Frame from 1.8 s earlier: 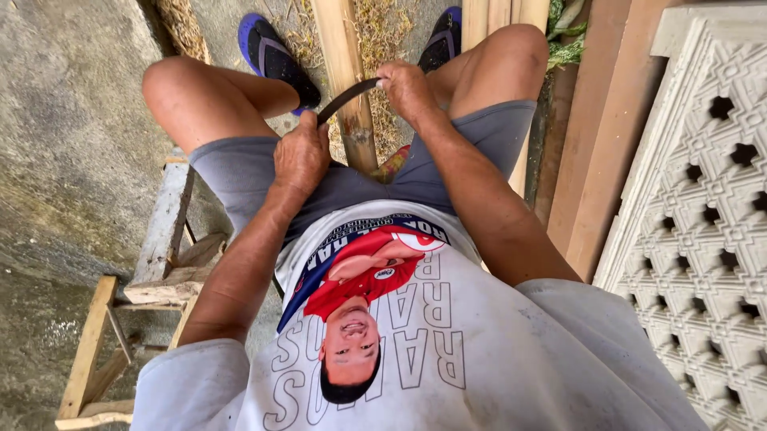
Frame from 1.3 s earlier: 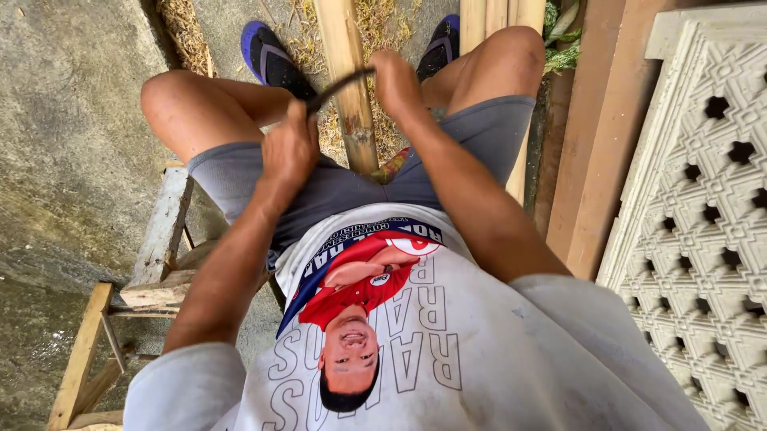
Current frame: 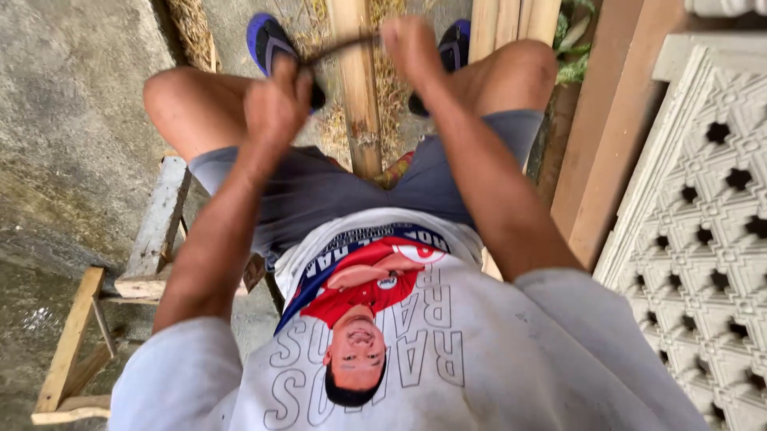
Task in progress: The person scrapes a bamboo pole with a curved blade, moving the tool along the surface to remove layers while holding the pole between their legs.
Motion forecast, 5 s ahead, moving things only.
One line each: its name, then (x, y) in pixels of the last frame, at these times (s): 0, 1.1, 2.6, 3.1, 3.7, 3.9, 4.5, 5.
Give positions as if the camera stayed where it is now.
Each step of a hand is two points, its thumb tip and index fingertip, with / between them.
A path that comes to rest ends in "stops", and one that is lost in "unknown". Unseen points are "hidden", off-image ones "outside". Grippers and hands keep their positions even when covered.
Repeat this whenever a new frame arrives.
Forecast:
curved metal blade: (326, 51) (316, 45) (310, 26) (308, 3) (339, 119) (336, 70) (348, 106) (342, 126)
left hand: (307, 74)/(293, 74) (290, 66)/(277, 70) (288, 57)/(279, 60) (290, 31)/(278, 35) (322, 134)/(309, 131) (322, 98)/(310, 99) (331, 120)/(319, 120) (323, 135)/(311, 135)
right hand: (388, 28)/(388, 40) (387, 28)/(384, 41) (378, 8)/(373, 16) outside (395, 105)/(391, 113) (402, 91)/(412, 59) (399, 89)/(396, 92) (395, 114)/(395, 124)

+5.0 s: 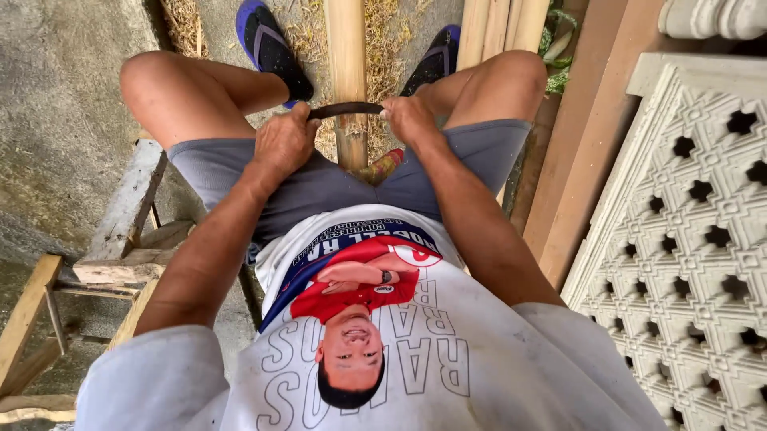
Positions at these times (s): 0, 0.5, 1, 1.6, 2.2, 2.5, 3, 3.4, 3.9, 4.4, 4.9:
curved metal blade: (336, 109) (328, 97) (331, 107) (331, 84) (343, 110) (340, 53) (337, 78) (345, 101) (334, 81) (333, 99) (327, 65)
left hand: (317, 113)/(305, 112) (311, 115)/(299, 114) (312, 113)/(301, 111) (313, 99)/(302, 99) (323, 111)/(311, 107) (316, 74)/(305, 78) (318, 84)/(304, 84) (325, 109)/(313, 109) (315, 99)/(304, 99) (315, 107)/(310, 111) (316, 99)/(305, 101)
right hand: (388, 103)/(387, 114) (390, 100)/(391, 116) (393, 100)/(392, 109) (393, 91)/(391, 96) (396, 96)/(389, 99) (399, 51)/(394, 66) (394, 56)/(389, 72) (389, 100)/(387, 106) (396, 81)/(392, 91) (396, 102)/(397, 105) (407, 72)/(411, 46)

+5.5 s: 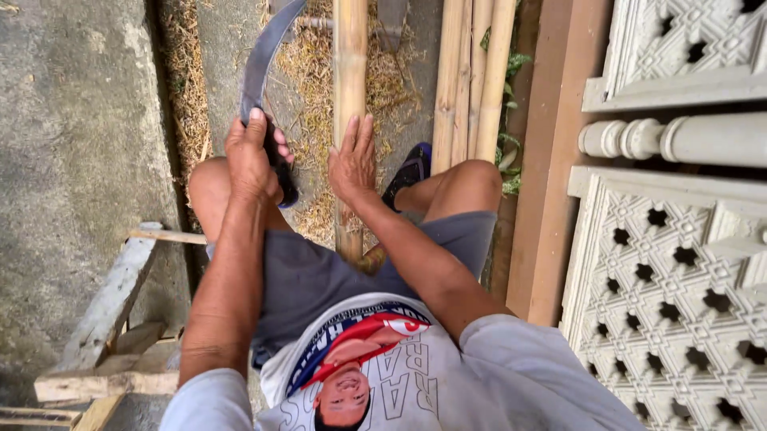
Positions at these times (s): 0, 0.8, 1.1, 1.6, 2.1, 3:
curved metal blade: (255, 72) (243, 36) (256, 54) (278, 116) (304, 129) (327, 127)
red and yellow seat pad: (372, 257) (372, 257) (372, 257) (372, 257) (372, 257) (357, 227)
left hand: (258, 110)/(266, 122) (250, 72)/(259, 82) (265, 85)/(267, 92) (297, 131)/(285, 129) (330, 138)/(320, 131) (348, 144)/(338, 130)
right hand: (330, 149)/(358, 114) (323, 49)/outside (322, 137)/(366, 109) (333, 215)/(335, 203) (437, 253)/(436, 249) (405, 159)/(415, 177)

